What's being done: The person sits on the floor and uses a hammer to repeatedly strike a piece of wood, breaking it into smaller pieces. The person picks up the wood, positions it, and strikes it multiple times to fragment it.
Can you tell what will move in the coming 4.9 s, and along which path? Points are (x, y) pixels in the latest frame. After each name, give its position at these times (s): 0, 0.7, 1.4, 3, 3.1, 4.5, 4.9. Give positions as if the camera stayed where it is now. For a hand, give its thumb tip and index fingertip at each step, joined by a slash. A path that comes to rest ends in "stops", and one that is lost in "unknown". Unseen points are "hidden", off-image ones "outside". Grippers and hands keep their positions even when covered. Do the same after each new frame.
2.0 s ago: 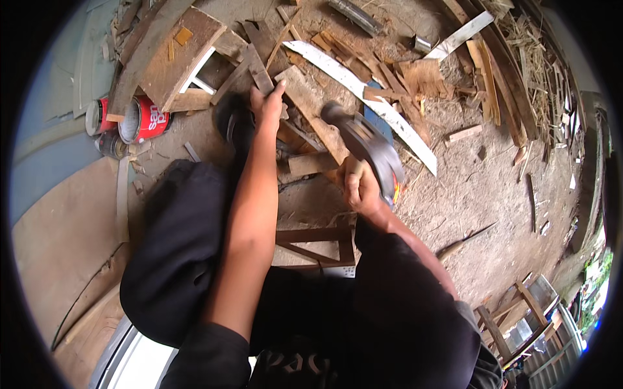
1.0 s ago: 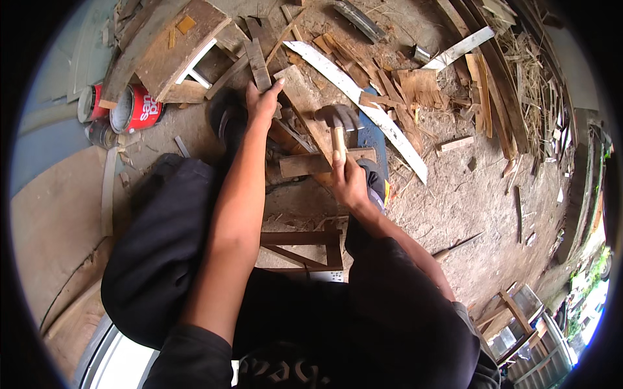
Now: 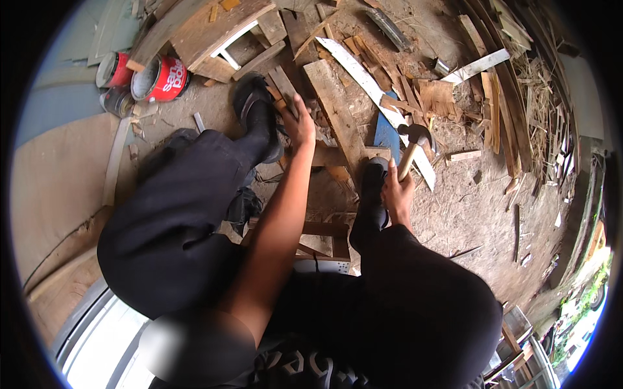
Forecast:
claw hammer with wooden handle: (410, 154) (479, 178) (466, 208) (365, 155) (364, 152) (379, 161) (373, 162)
long brown wooden plank: (346, 131) (346, 131) (342, 153) (333, 160) (329, 159) (341, 175) (336, 169)
short dark wooden slat: (285, 91) (286, 143) stops
left hand: (297, 94)/(290, 99) (355, 128)/(348, 130) (353, 135)/(334, 134) (357, 165)/(337, 150) (358, 164)/(338, 145) (366, 160)/(325, 130) (353, 165)/(333, 132)
right hand: (392, 162)/(392, 177) (467, 186)/(461, 199) (462, 220)/(451, 228) (362, 149)/(374, 152) (359, 145)/(374, 147) (386, 177)/(398, 178) (372, 167)/(382, 177)

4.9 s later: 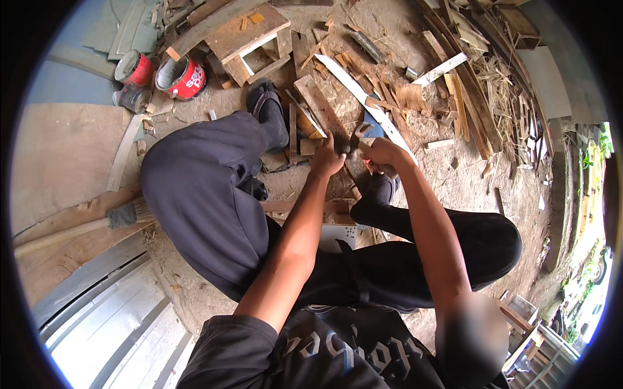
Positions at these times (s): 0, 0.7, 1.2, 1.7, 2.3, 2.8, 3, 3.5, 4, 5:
claw hammer with wooden handle: (362, 145) (360, 126) (355, 137) (347, 125) (336, 122) (331, 107) (332, 111) (339, 109) (355, 124) (344, 109)
short dark wooden slat: (293, 131) (293, 131) (293, 131) (293, 131) (293, 131) (293, 131) (293, 131) (286, 124) (301, 121) (323, 125)
left hand: (344, 155)/(326, 129) (328, 149)/(323, 130) (331, 156)/(325, 136) (324, 152)/(318, 138) (344, 139)/(330, 135) (340, 124)/(326, 131) (341, 123)/(327, 132) (305, 135)/(287, 124) (303, 132)/(297, 129) (331, 129)/(315, 131)
right hand: (362, 148)/(371, 158) (348, 142)/(359, 141) (345, 148)/(354, 147) (342, 139)/(351, 138) (328, 120)/(332, 125) (314, 79)/(327, 94) (310, 80)/(324, 89) (325, 75)/(332, 90) (349, 85)/(351, 97) (331, 74)/(338, 84)

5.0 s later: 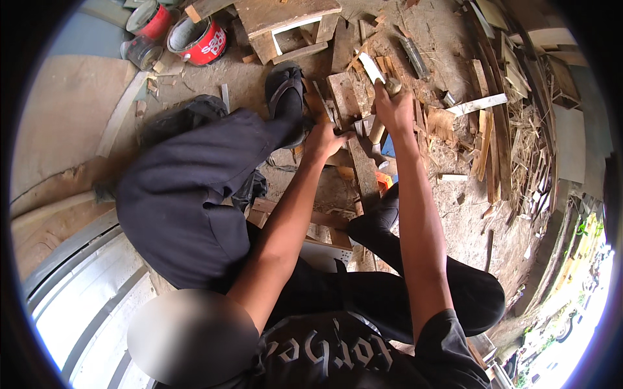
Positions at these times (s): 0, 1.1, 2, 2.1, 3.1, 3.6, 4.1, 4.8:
claw hammer with wooden handle: (379, 126) (360, 108) (357, 120) (360, 117) (357, 134) hidden hidden hidden
short dark wooden slat: (349, 133) (345, 135) (339, 139) (341, 136) (361, 121) hidden hidden hidden
left hand: (355, 138)/(337, 133) (348, 148)/(334, 133) (336, 150)/(325, 136) (340, 148)/(328, 131) (324, 80)/(339, 83) (345, 103)/(345, 101) (348, 88)/(350, 88) (361, 127)/(366, 120)
right hand: (377, 84)/(380, 97) (336, 60)/(348, 64) (333, 65)/(341, 78) (343, 56)/(347, 77) (334, 60)/(334, 73) (354, 101)/(347, 113) (328, 65)/(331, 79) (369, 128)/(359, 134)

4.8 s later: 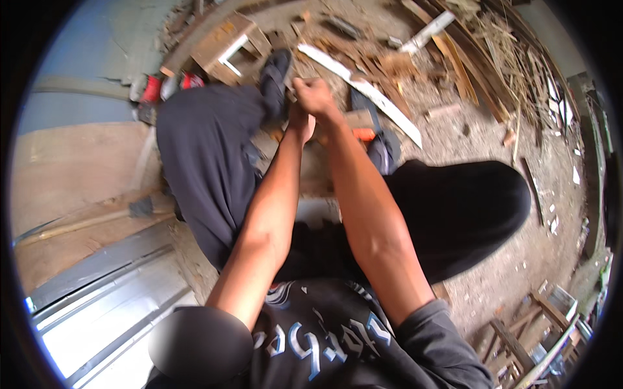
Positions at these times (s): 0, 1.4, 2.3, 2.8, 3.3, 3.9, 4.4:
claw hammer with wooden handle: hidden (324, 122) (304, 123) (359, 95) (403, 146) (378, 158) (378, 173)
long brown wooden plank: (322, 118) (322, 118) (322, 118) (322, 118) (343, 141) (336, 126) (331, 119)
left hand: (305, 92)/(315, 88) (294, 103)/(305, 104) (238, 110)/(243, 115) (318, 100)/(314, 106) (341, 115)/(321, 126) (329, 103)/(312, 109) (321, 98)/(309, 106)
right hand: (298, 86)/(301, 97) (315, 94)/(329, 114) (281, 106)/(295, 124) (391, 52)/(381, 71) (436, 111)/(423, 127) (389, 126)/(382, 150) (388, 169)/(380, 172)

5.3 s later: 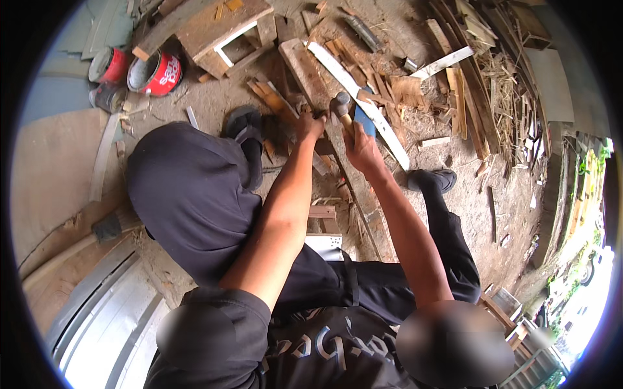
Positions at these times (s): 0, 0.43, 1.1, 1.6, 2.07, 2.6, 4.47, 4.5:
claw hammer with wooden handle: (346, 119) (372, 170) (358, 115) (376, 113) (361, 164) (375, 145) (361, 158) (358, 161)
long brown wooden plank: (332, 134) (341, 131) (343, 136) (344, 142) (349, 122) (342, 118) (334, 129) (331, 127)
left hand: (330, 113)/(319, 118) (337, 110)/(328, 123) (335, 111)/(325, 121) (332, 113)/(321, 121) (330, 83)/(302, 72) (328, 78)/(318, 55) (319, 85)/(297, 56) (320, 85)/(293, 56)
right hand: (347, 137)/(355, 129) (368, 184)/(378, 173) (354, 135)/(362, 131) (367, 135)/(377, 132) (356, 174)/(364, 170) (367, 156)/(380, 153) (354, 166)/(361, 167) (349, 168)/(355, 169)

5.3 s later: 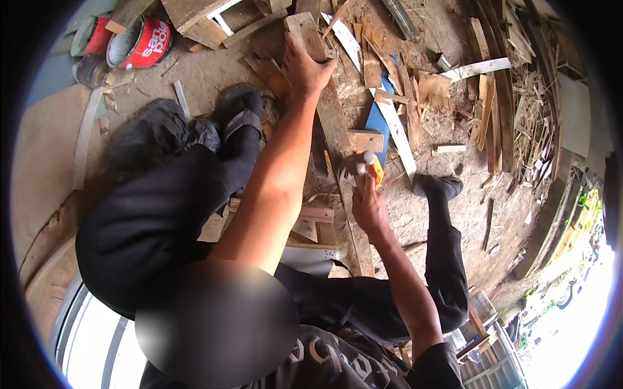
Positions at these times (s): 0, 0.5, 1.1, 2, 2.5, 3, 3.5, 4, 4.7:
claw hammer with wooden handle: (362, 175) (354, 175) (352, 173) (341, 127) (361, 155) (367, 192) (335, 115) (346, 133) (353, 171)
long brown wooden plank: (337, 136) (335, 134) (334, 132) (335, 137) (335, 135) (333, 138) (326, 121) (329, 123) (333, 124)
left hand: (334, 59)/(286, 34) (332, 60)/(284, 35) (334, 58)/(286, 35) (326, 47)/(287, 33) (325, 45)/(286, 32) (323, 45)/(283, 34) (305, 47)/(286, 40) (298, 46)/(291, 40) (296, 46)/(293, 40)
right hand: (355, 187)/(364, 170) (348, 184)/(358, 166) (346, 175)/(355, 168) (340, 140)/(353, 138) (352, 165)/(361, 163) (358, 197)/(367, 193) (329, 124)/(341, 131) (338, 136)/(347, 144) (347, 168)/(352, 174)

